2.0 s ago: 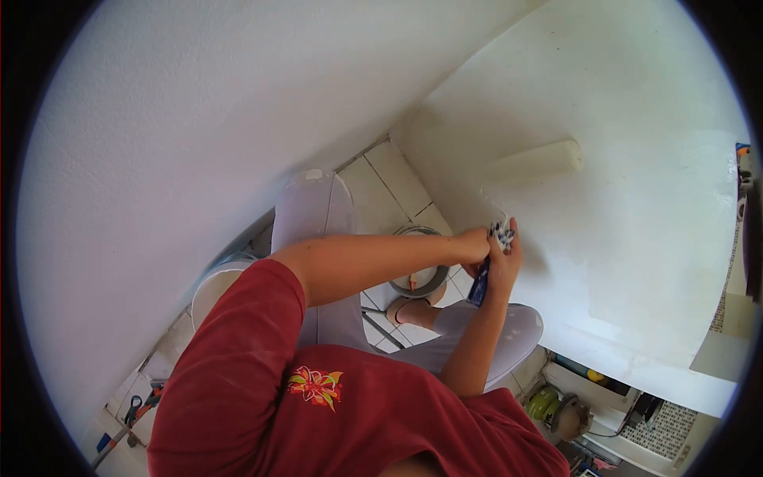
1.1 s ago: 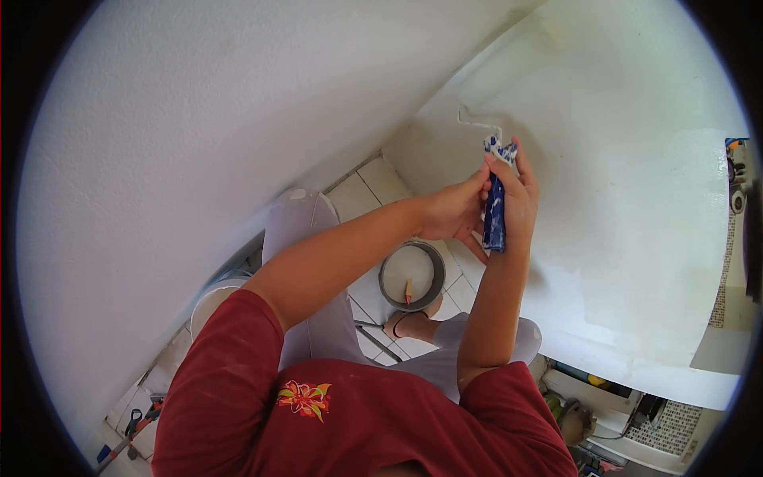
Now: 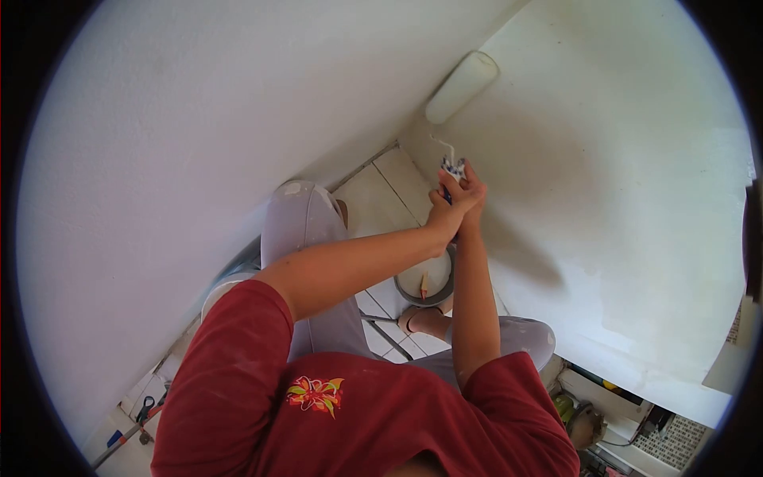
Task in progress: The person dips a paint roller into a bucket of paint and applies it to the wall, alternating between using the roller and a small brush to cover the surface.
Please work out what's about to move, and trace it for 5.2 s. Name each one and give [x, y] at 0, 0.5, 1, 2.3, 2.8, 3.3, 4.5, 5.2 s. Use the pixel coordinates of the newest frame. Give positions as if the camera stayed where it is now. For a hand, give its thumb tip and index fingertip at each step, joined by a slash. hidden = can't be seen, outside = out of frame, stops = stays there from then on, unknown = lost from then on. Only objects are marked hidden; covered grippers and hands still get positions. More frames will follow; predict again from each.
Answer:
paint roller with blue handle: [459, 91] [550, 216] [645, 349] [543, 295] [513, 292] [611, 303] [505, 272] [577, 293]
left hand: [486, 192]/[457, 200] [489, 327]/[471, 318] [406, 268]/[403, 236] [463, 321]/[460, 298] [468, 314]/[465, 296] [454, 278]/[454, 264] [462, 281]/[459, 276] [456, 247]/[464, 241]
right hand: [441, 174]/[453, 162] [503, 309]/[528, 292] [599, 377]/[597, 366] [537, 309]/[527, 317] [514, 297]/[506, 306] [595, 355]/[589, 355] [499, 288]/[505, 295] [562, 344]/[566, 343]

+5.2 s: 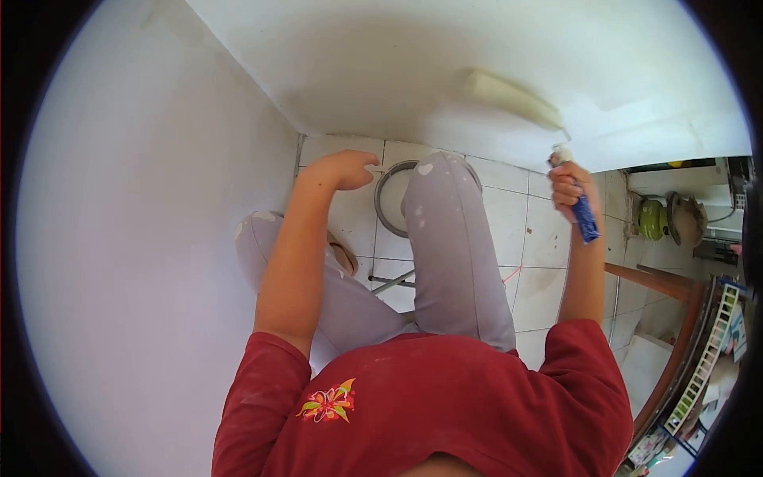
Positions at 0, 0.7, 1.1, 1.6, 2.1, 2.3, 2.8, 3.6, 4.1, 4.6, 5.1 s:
paint roller with blue handle: [521, 103] [693, 70] [698, 95] hidden [624, 102] [586, 116] [618, 109] [521, 142] [630, 112] [619, 110] [503, 142]
left hand: [360, 178]/[372, 164] [310, 194]/[310, 178] [321, 194]/[323, 177] [323, 196]/[326, 180] [330, 196]/[333, 181] [336, 197]/[339, 184] [347, 186]/[346, 171] [353, 188]/[359, 173] [371, 175]/[375, 163] [362, 179]/[367, 168] [371, 176]/[372, 166]
right hand: [558, 168]/[560, 162] [643, 184]/[649, 155] [616, 147]/[622, 145] [690, 128]/[703, 141] [590, 162]/[603, 166] [558, 176]/[571, 177] [576, 155]/[591, 161] [503, 193]/[516, 192] [579, 159]/[593, 165] [567, 156]/[583, 160] [499, 196]/[510, 194]

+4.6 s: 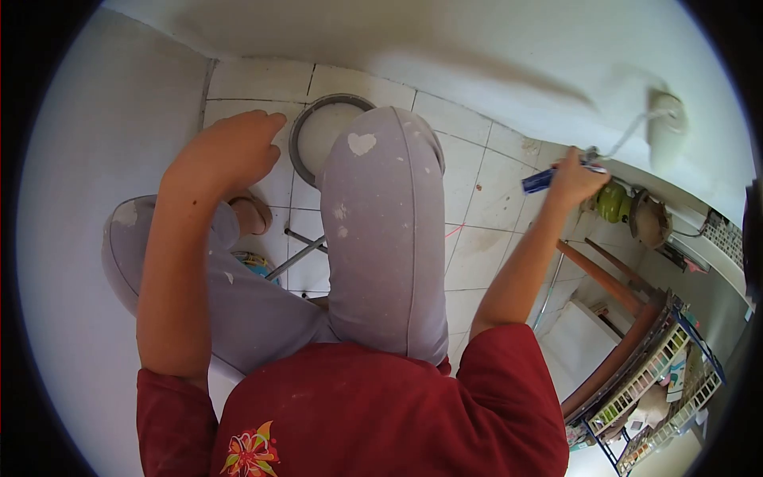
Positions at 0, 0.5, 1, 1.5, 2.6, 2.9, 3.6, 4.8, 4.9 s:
paint roller with blue handle: [662, 131] [484, 95] [475, 156] [498, 142] [543, 109] [586, 113] [436, 93] [596, 163] [675, 213]
left hand: [260, 150]/[272, 124] [275, 141]/[281, 118] [274, 142]/[279, 123] [357, 106]/[352, 88] [301, 181]/[312, 154] [315, 176]/[322, 147] [325, 119]/[324, 122] [236, 157]/[244, 128] [231, 155]/[237, 129]
right hand: [574, 148]/[590, 159] [463, 163]/[477, 162] [460, 203]/[461, 210] [533, 191]/[499, 174] [580, 204]/[546, 170] [620, 239]/[584, 188] [456, 114]/[436, 110] [510, 238]/[510, 239] [586, 258]/[572, 256]

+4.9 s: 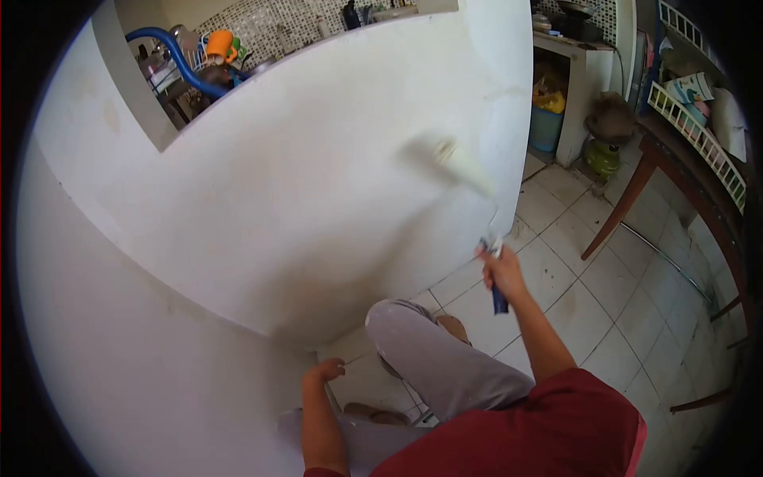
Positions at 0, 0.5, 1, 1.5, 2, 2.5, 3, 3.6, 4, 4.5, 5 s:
paint roller with blue handle: [469, 171] [491, 56] [504, 37] [479, 76] [503, 39] [489, 57] [454, 125] [474, 40] [513, 13] [486, 63] [463, 153]
left hand: [345, 374]/[343, 365] [351, 370]/[351, 359] [346, 371]/[346, 360] [354, 361]/[356, 349] [347, 374]/[345, 364] [350, 370]/[349, 361] [347, 369]/[348, 362] [364, 370]/[364, 360] [365, 364]/[363, 355] [366, 362]/[368, 352] [350, 383]/[349, 372]
right hand: [480, 250]/[489, 256] [483, 106]/[492, 125] [489, 80]/[493, 98] [481, 135]/[496, 150] [504, 88]/[515, 104] [488, 119]/[500, 132] [483, 181]/[498, 191] [481, 81]/[493, 98] [505, 49]/[513, 54] [502, 139]/[509, 141] [482, 218]/[492, 210]

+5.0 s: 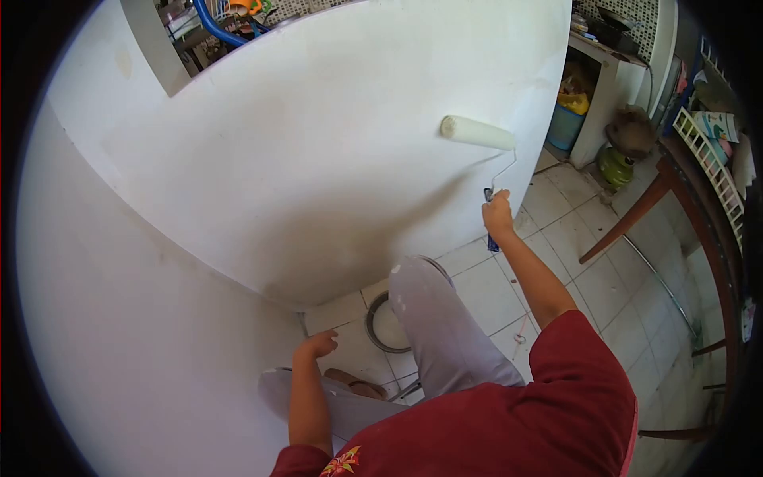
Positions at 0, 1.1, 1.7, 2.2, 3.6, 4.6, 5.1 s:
paint roller with blue handle: [480, 135] [501, 126] [436, 194] [295, 270] [303, 327] [366, 292] [367, 294]
left hand: [335, 347]/[336, 335] [349, 336]/[351, 324] [320, 352]/[322, 343] [307, 347]/[310, 338] [242, 313]/[245, 306] [318, 334]/[310, 328] [334, 344]/[324, 336]
right hand: [489, 203]/[500, 196] [490, 191]/[494, 195] [465, 274]/[473, 274] [351, 319]/[356, 318] [362, 354]/[361, 346] [364, 325]/[371, 324] [364, 326]/[371, 325]

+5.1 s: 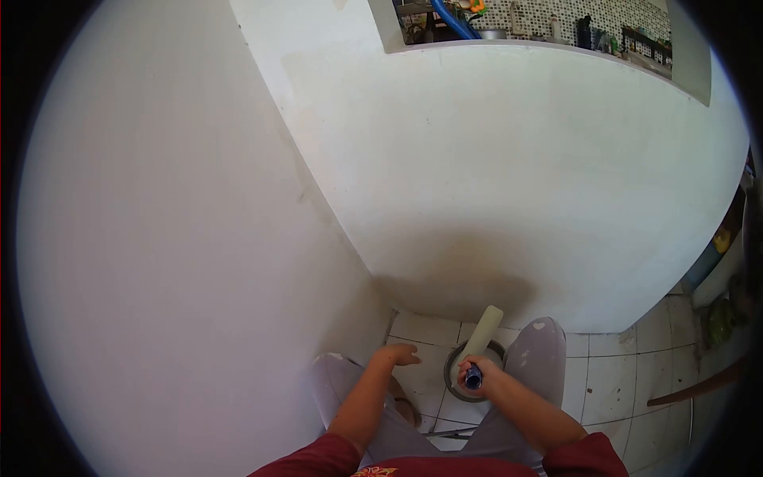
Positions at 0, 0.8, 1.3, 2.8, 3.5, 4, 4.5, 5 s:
paint roller with blue handle: [482, 335] [478, 336] [433, 331] [264, 52] [318, 130] [339, 135] [310, 41] [343, 68]
left hand: [421, 360]/[415, 348] [422, 358]/[416, 345] [375, 344]/[374, 341] [394, 350]/[399, 353] [386, 337]/[391, 340] [382, 262]/[352, 225] [333, 158]/[314, 149] [347, 204]/[326, 187]
right hand: [462, 361]/[469, 363] [459, 360]/[466, 362] [444, 374]/[455, 373] [308, 108]/[319, 129] [330, 191]/[343, 205] [343, 204]/[353, 220] [439, 314]/[436, 291] [420, 358]/[417, 342]

